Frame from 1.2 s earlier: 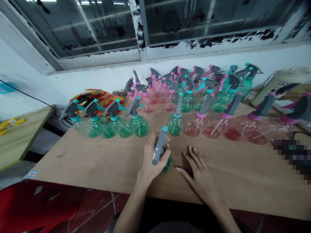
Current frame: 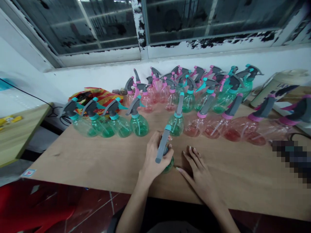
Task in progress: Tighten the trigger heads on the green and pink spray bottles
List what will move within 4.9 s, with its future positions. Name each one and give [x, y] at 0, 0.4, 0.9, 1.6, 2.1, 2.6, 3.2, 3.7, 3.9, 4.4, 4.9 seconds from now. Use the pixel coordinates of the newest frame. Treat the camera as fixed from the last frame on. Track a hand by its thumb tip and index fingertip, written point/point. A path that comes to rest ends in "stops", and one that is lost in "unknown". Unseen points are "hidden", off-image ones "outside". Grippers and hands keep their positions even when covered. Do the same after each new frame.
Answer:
green spray bottle: [165, 153] [165, 153] [165, 152] [163, 153] [163, 153] [163, 153] [164, 150] [166, 149] [161, 148] [158, 124] [156, 118]
left hand: [168, 147]/[169, 141] [167, 149]/[170, 134] [168, 149]/[171, 137] [172, 148]/[173, 142] [170, 148]/[174, 137] [169, 148]/[171, 147] [172, 144]/[173, 130] [181, 153]/[170, 126] [173, 157]/[155, 123] [139, 159]/[138, 149] [147, 160]/[147, 149]
right hand: [179, 169]/[184, 152] [179, 169]/[183, 152] [179, 169]/[184, 152] [179, 169]/[183, 152] [178, 169]/[183, 153] [179, 169]/[183, 153] [179, 169]/[183, 152] [163, 171]/[172, 147] [159, 162]/[167, 144] [153, 134]/[162, 125] [154, 128]/[162, 119]

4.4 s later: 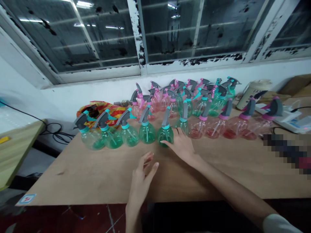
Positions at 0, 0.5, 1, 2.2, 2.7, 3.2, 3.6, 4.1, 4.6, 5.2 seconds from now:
green spray bottle: [166, 129] [164, 123] stops
green spray bottle: [183, 122] [183, 122] [182, 122] [188, 153] [189, 154] [189, 153] [188, 152] [190, 150] stops
left hand: [155, 163]/[151, 154] [162, 164]/[160, 154] [171, 163]/[167, 153] [188, 147]/[190, 136] [190, 144]/[192, 144] unknown
right hand: [163, 139]/[170, 129] [164, 132]/[170, 124] [178, 126]/[186, 118] [195, 169]/[197, 151] [195, 170]/[196, 154] stops

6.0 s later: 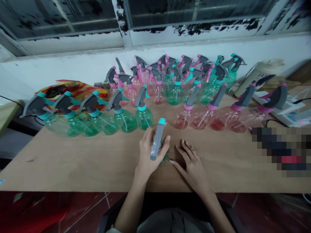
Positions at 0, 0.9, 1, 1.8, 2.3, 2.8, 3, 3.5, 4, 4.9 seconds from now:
green spray bottle: [160, 147] [160, 148] [161, 148] [160, 148] [161, 148] [160, 148] [157, 146] [162, 128] [163, 116] [163, 111]
left hand: [167, 136]/[166, 127] [168, 137]/[166, 129] [168, 137]/[166, 129] [167, 139]/[166, 133] [166, 138]/[167, 129] [175, 145]/[165, 125] [170, 158]/[152, 121] [142, 160]/[138, 147] [145, 160]/[144, 151] [159, 156]/[158, 149]
right hand: [173, 162]/[176, 147] [173, 162]/[177, 147] [173, 162]/[177, 147] [173, 162]/[177, 147] [173, 163]/[176, 147] [158, 173]/[168, 146] [156, 167]/[164, 146] [161, 140]/[168, 126] [163, 125]/[170, 115] [179, 118]/[193, 111]

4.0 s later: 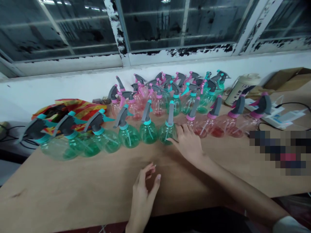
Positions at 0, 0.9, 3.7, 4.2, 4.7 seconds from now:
pink spray bottle: [190, 120] [189, 120] hidden [165, 166] [164, 165]
left hand: [156, 175]/[153, 165] [170, 169]/[167, 161] unknown
right hand: [168, 136]/[175, 125] [184, 128]/[196, 120] [180, 172]/[180, 155] stops

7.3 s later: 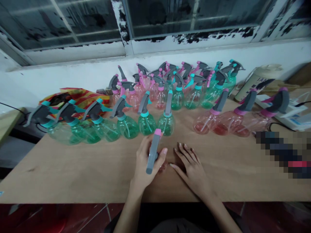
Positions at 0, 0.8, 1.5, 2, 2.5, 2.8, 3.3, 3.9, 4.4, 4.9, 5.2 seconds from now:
pink spray bottle: [157, 158] [157, 158] [157, 158] [157, 158] [163, 157] [167, 157] [182, 161] [189, 125] [188, 116] stops
left hand: [163, 148]/[162, 137] [162, 144]/[162, 140] [164, 146]/[162, 138] [162, 143]/[163, 140] [172, 146]/[168, 136] [178, 149]/[169, 136] [196, 171]/[181, 136] [163, 170]/[161, 160] [164, 169]/[163, 160] [165, 165]/[164, 158] [171, 167]/[169, 160]
right hand: [173, 165]/[174, 149] [173, 166]/[175, 149] [173, 166]/[175, 149] [173, 166]/[175, 150] [179, 179]/[179, 157] [172, 179]/[176, 151] [176, 176]/[182, 153] [185, 135]/[192, 123] [184, 125]/[192, 116] unknown

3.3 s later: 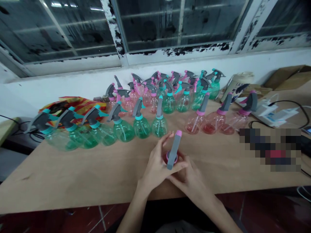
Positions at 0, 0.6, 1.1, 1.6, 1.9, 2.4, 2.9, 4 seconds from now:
pink spray bottle: [172, 157] [179, 126] [178, 118] stops
pink spray bottle: [198, 116] [198, 116] [198, 116] [198, 116] [198, 116] [194, 142] [161, 156] [150, 158]
left hand: [185, 165]/[171, 135] [158, 170]/[156, 161] [159, 168]/[158, 161] [159, 164]/[159, 158] [164, 166]/[163, 159] [179, 159]/[176, 148] [170, 153]/[165, 139] [155, 146]/[156, 148]
right hand: [169, 173]/[174, 152] [177, 136]/[183, 125] [176, 127]/[183, 118] unknown

